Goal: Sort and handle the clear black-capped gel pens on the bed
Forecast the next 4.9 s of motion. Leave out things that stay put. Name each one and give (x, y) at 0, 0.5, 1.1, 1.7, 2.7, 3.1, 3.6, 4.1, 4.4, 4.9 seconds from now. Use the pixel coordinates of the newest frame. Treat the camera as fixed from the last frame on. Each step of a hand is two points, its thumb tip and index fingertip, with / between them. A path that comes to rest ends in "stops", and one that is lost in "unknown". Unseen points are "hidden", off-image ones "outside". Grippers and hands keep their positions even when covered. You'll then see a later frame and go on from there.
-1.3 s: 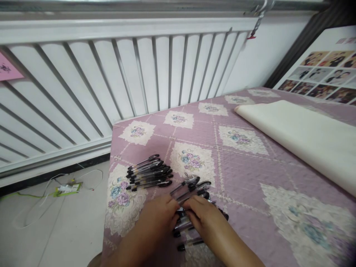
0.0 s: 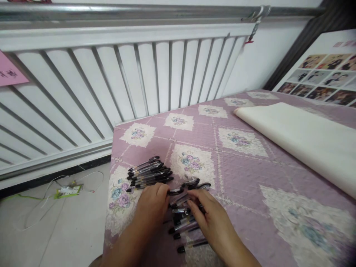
clear gel pen with black cap: (165, 194) (174, 202) (180, 204) (170, 205) (171, 206) (171, 206) (171, 206) (171, 205) (171, 205) (169, 208)
left hand: (165, 195)/(168, 193) (177, 202)/(181, 199) (180, 208)/(185, 205) (179, 205)/(183, 205) (178, 205)/(180, 204) (178, 205)/(181, 204) (178, 205)/(181, 205) (178, 205)/(181, 204) (178, 205)/(181, 204) (180, 206)/(185, 205)
right hand: (191, 201)/(185, 194) (191, 196)/(187, 196) (188, 199)/(185, 204) (208, 188)/(208, 195) (189, 203)/(186, 195) (189, 202)/(188, 205) (191, 204)/(188, 203) (190, 204)/(187, 199) (192, 203)/(188, 200) (189, 206)/(182, 202)

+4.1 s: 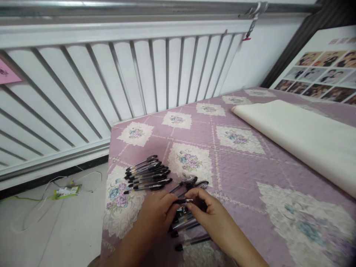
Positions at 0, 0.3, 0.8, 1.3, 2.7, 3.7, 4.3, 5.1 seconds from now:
clear gel pen with black cap: (169, 204) (169, 204) (166, 206) (164, 207) (169, 213) (174, 251) (174, 242) (167, 250)
left hand: (176, 203)/(178, 203) (175, 203)/(179, 202) (178, 204)/(182, 203) (178, 204)/(182, 204) (181, 208)/(187, 207) (181, 245)/(188, 243) (186, 245)/(190, 240) (178, 262)/(181, 254)
right hand: (188, 202)/(185, 197) (189, 201)/(186, 198) (186, 205)/(179, 201) (185, 204)/(179, 201) (187, 207)/(185, 207) (205, 251)/(194, 249) (212, 226)/(208, 239) (184, 241)/(178, 242)

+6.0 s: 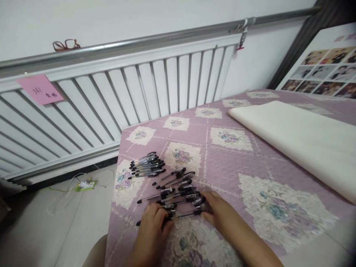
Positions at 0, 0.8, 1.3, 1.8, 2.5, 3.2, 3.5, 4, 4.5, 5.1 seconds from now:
clear gel pen with black cap: (158, 212) (148, 174) (149, 175) (151, 171) stops
clear gel pen with black cap: (169, 177) (169, 177) (169, 177) (166, 177) (180, 173) (174, 175) stops
left hand: (167, 220)/(168, 219) (146, 179)/(150, 176) (148, 178)/(149, 175) (164, 177)/(168, 174) (183, 173)/(188, 167) (181, 172)/(185, 170) (183, 173)/(187, 173) stops
right hand: (206, 213)/(196, 193) (190, 183)/(187, 178) (184, 178)/(181, 175) (176, 178)/(173, 173) (185, 166)/(183, 166) (191, 165)/(195, 167) (186, 166)/(187, 170) (188, 165)/(188, 165) (186, 166)/(187, 169) (186, 168)/(185, 169)

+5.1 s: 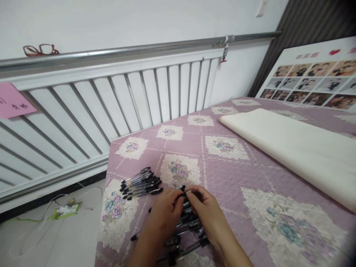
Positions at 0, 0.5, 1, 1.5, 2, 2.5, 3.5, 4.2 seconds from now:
clear gel pen with black cap: (171, 200) (171, 201) (170, 201) (171, 201) (171, 201) (171, 199) (168, 200) (151, 196)
left hand: (181, 197)/(187, 198) (183, 197)/(187, 198) (183, 198)/(188, 198) (181, 198)/(187, 195) (182, 197)/(187, 198) (179, 196)/(185, 193) (179, 193)/(183, 192) (159, 190)/(162, 191)
right hand: (187, 190)/(185, 191) (186, 190)/(186, 193) (185, 193)/(183, 193) (185, 192)/(183, 193) (186, 192)/(185, 191) (189, 189)/(189, 188) (192, 185)/(190, 180) (187, 187)/(185, 184)

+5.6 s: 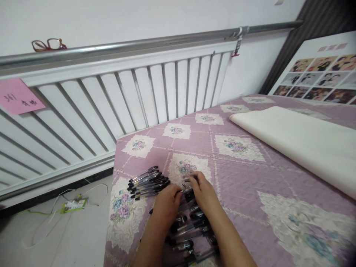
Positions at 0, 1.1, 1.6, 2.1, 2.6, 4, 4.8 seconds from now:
clear gel pen with black cap: (171, 196) (173, 195) (173, 195) (171, 197) (154, 195) (148, 193) (148, 193)
clear gel pen with black cap: (178, 205) (178, 205) (178, 205) (178, 205) (178, 205) (173, 192) (181, 193)
left hand: (179, 192)/(184, 194) (178, 193)/(182, 193) (175, 196)/(179, 186) (170, 199)/(175, 193) (161, 189)/(164, 189) (176, 191)/(178, 191) (185, 194)/(191, 193)
right hand: (191, 177)/(189, 176) (188, 184)/(185, 185) (189, 185)/(184, 182) (190, 188)/(183, 185) (192, 192)/(183, 192) (183, 187)/(182, 187) (189, 183)/(189, 187)

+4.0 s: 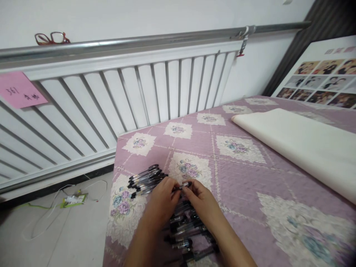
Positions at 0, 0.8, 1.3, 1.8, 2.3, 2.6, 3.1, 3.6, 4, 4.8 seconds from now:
clear gel pen with black cap: (174, 191) (182, 192) (172, 195) (175, 195) (176, 196) (176, 196) (176, 196) (174, 196) (171, 196) (169, 198)
left hand: (176, 190)/(179, 190) (186, 193)/(192, 192) (183, 190)/(186, 193) (184, 192)/(187, 196) (186, 195)/(191, 190) (185, 194)/(189, 192) (184, 193)/(189, 194) (182, 193)/(186, 194) (180, 194)/(185, 196) (171, 199)/(175, 198)
right hand: (184, 186)/(183, 186) (190, 182)/(189, 186) (199, 181)/(201, 181) (191, 186)/(190, 189) (192, 186)/(192, 191) (192, 186)/(192, 188) (193, 185)/(195, 194) (191, 188)/(190, 191) (188, 191)/(188, 193) (188, 198)/(184, 195)

